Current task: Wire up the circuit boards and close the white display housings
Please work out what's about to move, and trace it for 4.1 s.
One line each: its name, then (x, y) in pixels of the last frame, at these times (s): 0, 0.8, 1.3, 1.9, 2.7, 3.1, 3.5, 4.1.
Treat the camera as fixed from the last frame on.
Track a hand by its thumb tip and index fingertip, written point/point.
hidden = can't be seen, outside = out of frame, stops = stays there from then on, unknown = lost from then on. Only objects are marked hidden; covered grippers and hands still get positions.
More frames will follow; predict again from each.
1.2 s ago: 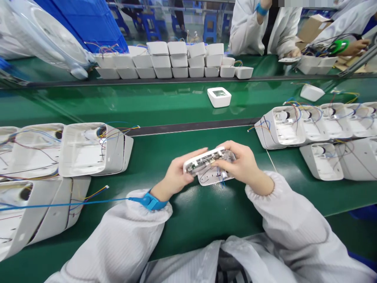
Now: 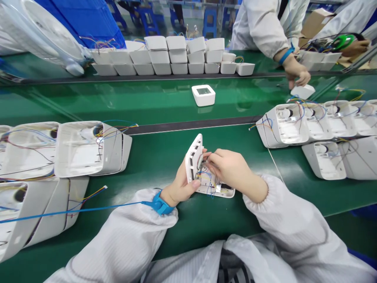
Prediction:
white display front panel with circuit board: (194, 159) (195, 159) (199, 160) (198, 158) (199, 158) (206, 162) (210, 165) (219, 174)
left hand: (199, 184)/(203, 151) (200, 182)/(203, 151) (202, 184)/(206, 151) (202, 181)/(205, 150) (202, 180)/(205, 151) (211, 185)/(208, 150) (212, 186)/(210, 151) (216, 201)/(223, 164)
right hand: (208, 163)/(210, 163) (207, 162)/(205, 164) (209, 163)/(205, 166) (206, 161)/(206, 163) (212, 181)/(212, 184) (210, 168)/(213, 170) (214, 165)/(216, 169) (216, 148)/(212, 147)

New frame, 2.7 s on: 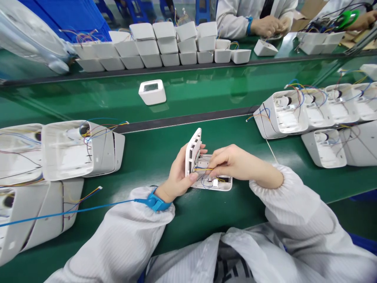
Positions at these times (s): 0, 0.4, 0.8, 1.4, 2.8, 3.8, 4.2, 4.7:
white display front panel with circuit board: (193, 153) hidden (216, 159) (229, 170) (164, 183) (178, 168) (164, 153) (143, 173)
white housing base with wires: (212, 175) (212, 175) (212, 175) (218, 178) (192, 154) (191, 148) (184, 151) (166, 155)
left hand: (197, 176)/(199, 146) (206, 181)/(202, 144) (209, 181)/(204, 145) (214, 196)/(219, 158) (197, 157)/(198, 145) (192, 151)/(194, 143) (177, 144)/(180, 134) (199, 158)/(180, 132)
right hand: (208, 176)/(207, 179) (206, 163)/(209, 165) (211, 159)/(212, 163) (211, 142)/(207, 141) (212, 146)/(206, 131) (205, 143)/(205, 135) (205, 147)/(202, 137) (201, 158)/(197, 143)

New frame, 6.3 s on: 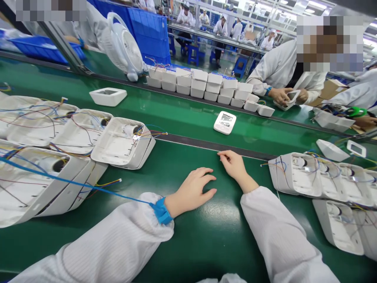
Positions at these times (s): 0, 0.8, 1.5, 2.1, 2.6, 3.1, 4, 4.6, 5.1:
right hand: (222, 154)/(219, 154) (218, 158)/(215, 158) (218, 158)/(215, 158) (218, 158)/(215, 158) (218, 159)/(215, 158) (218, 158)/(215, 158) (215, 157)/(223, 166) stops

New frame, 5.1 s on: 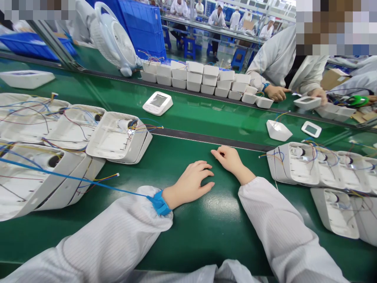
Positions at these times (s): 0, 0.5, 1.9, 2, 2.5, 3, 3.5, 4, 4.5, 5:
white housing base with wires: (279, 130) (279, 130) (279, 130) (279, 130) (279, 130) (247, 122) (229, 160) (223, 177) (220, 188) (220, 188)
left hand: (213, 183)/(214, 177) (213, 184)/(213, 177) (213, 184)/(213, 174) (213, 184)/(213, 174) (213, 182)/(213, 177) (213, 182)/(213, 176) (203, 163)/(202, 150) (204, 165)/(206, 161) (208, 169)/(213, 162) (211, 171)/(213, 166)
right hand: (212, 151)/(221, 159) (212, 151)/(221, 159) (210, 150)/(219, 159) (211, 150)/(219, 158) (227, 135)/(230, 126) (243, 126)/(241, 130) (225, 162)/(227, 167) (225, 159)/(220, 157) (232, 134)/(234, 130) (237, 121)/(242, 117)

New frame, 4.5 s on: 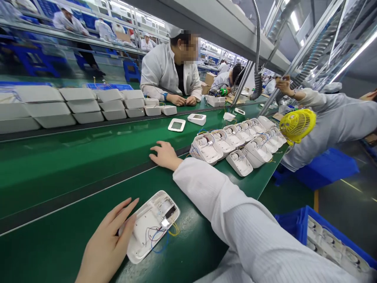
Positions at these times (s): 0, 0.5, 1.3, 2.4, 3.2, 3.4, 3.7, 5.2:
white display front panel with circuit board: (177, 125) (177, 125) (92, 191) (121, 227) (127, 227) (119, 226) (119, 228) (136, 228)
left hand: (132, 216)/(138, 201) (135, 216)/(139, 206) (103, 218)/(108, 200) (121, 238)/(133, 214) (114, 242)/(136, 208) (103, 247)/(133, 209) (98, 255)/(132, 211) (141, 244)/(145, 221)
right hand: (150, 155)/(151, 149) (150, 139)/(154, 132) (117, 185)/(111, 169) (145, 205)/(141, 206) (149, 202)/(149, 211) (149, 203)/(150, 212) (143, 211)/(146, 214) (137, 223)/(145, 226)

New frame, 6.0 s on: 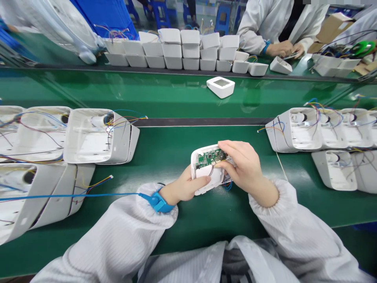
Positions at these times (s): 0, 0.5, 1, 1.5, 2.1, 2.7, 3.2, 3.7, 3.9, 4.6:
white display front panel with circuit board: (208, 167) (207, 168) (208, 169) (207, 169) (207, 168) (214, 155) (203, 155) (201, 157) (202, 156) (204, 155)
left hand: (213, 179)/(218, 170) (212, 178)/(216, 165) (212, 180)/(216, 167) (212, 180)/(216, 164) (213, 178)/(218, 164) (220, 177)/(212, 141) (206, 179)/(211, 151) (204, 183)/(208, 149) (205, 180)/(210, 151) (203, 175)/(212, 153)
right hand: (215, 162)/(215, 145) (213, 165)/(214, 144) (213, 162)/(216, 146) (211, 164)/(214, 143) (213, 160)/(215, 143) (215, 167)/(212, 162) (224, 166)/(224, 171) (212, 162)/(214, 164) (213, 161)/(212, 162) (215, 161)/(215, 165)

